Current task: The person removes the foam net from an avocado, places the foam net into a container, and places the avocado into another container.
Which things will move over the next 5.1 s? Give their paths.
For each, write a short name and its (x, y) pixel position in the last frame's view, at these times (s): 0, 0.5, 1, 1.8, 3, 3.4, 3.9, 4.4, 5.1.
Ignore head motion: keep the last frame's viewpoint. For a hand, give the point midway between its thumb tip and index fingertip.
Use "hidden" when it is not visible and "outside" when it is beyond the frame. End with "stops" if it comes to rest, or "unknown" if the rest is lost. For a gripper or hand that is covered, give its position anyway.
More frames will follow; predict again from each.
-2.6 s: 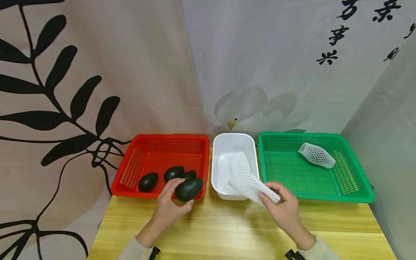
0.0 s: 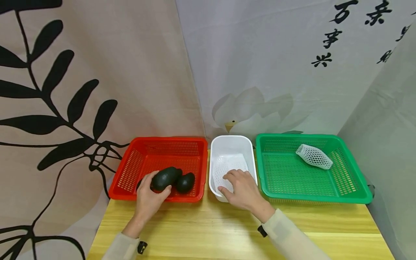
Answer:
dark green avocado: (164, 178) (160, 176) (156, 172) (160, 166) (162, 167) (159, 167) (154, 164) (150, 162) (148, 162)
dark green avocado: (315, 157) (315, 157) (315, 157) (308, 152) (309, 157) (307, 155) (301, 152) (300, 154) (295, 164)
white foam net: (314, 157) (314, 157) (314, 157) (303, 151) (304, 155) (303, 154) (297, 151) (297, 152) (292, 162)
left hand: (162, 179) (158, 175) (154, 172) (156, 166) (158, 167) (157, 167) (153, 166) (153, 165) (168, 172)
right hand: (218, 183) (240, 171) (270, 161) (295, 150) (307, 159) (306, 157) (296, 152) (296, 153) (289, 163)

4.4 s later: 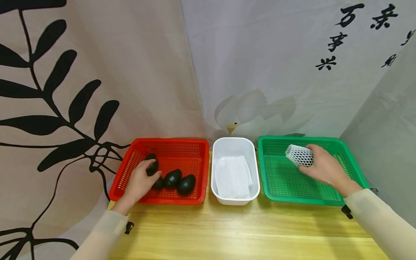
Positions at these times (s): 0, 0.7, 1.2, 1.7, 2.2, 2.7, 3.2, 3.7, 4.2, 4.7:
dark green avocado: (303, 157) (298, 167) (288, 183) (275, 200) (261, 215) (250, 218) (246, 219) (250, 219) (248, 222) (243, 225)
white foam net: (300, 155) (295, 166) (286, 181) (272, 200) (259, 215) (248, 217) (245, 219) (249, 219) (249, 222) (247, 225)
left hand: (155, 166) (170, 174) (181, 187) (199, 202) (211, 213) (220, 216) (224, 217) (231, 215) (235, 221) (235, 226)
right hand: (299, 156) (292, 166) (281, 182) (268, 199) (256, 215) (244, 217) (241, 219) (247, 219) (247, 221) (245, 225)

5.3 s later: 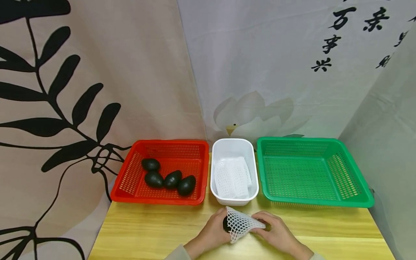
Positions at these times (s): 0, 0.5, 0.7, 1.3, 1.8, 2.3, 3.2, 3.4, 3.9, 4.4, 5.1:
dark green avocado: (234, 225) (227, 223) (224, 223) (217, 220) (210, 218) (194, 207) (177, 181) (175, 175) (174, 169) (175, 168) (185, 166)
white foam net: (242, 225) (237, 223) (236, 223) (243, 222) (251, 224) (254, 213) (255, 176) (252, 170) (246, 158) (236, 168) (235, 168)
left hand: (228, 225) (222, 223) (221, 222) (217, 220) (207, 219) (191, 207) (176, 180) (174, 175) (172, 168) (173, 167) (182, 166)
right hand: (247, 225) (251, 227) (251, 226) (258, 225) (267, 225) (274, 214) (272, 184) (268, 179) (255, 169) (244, 174) (250, 178)

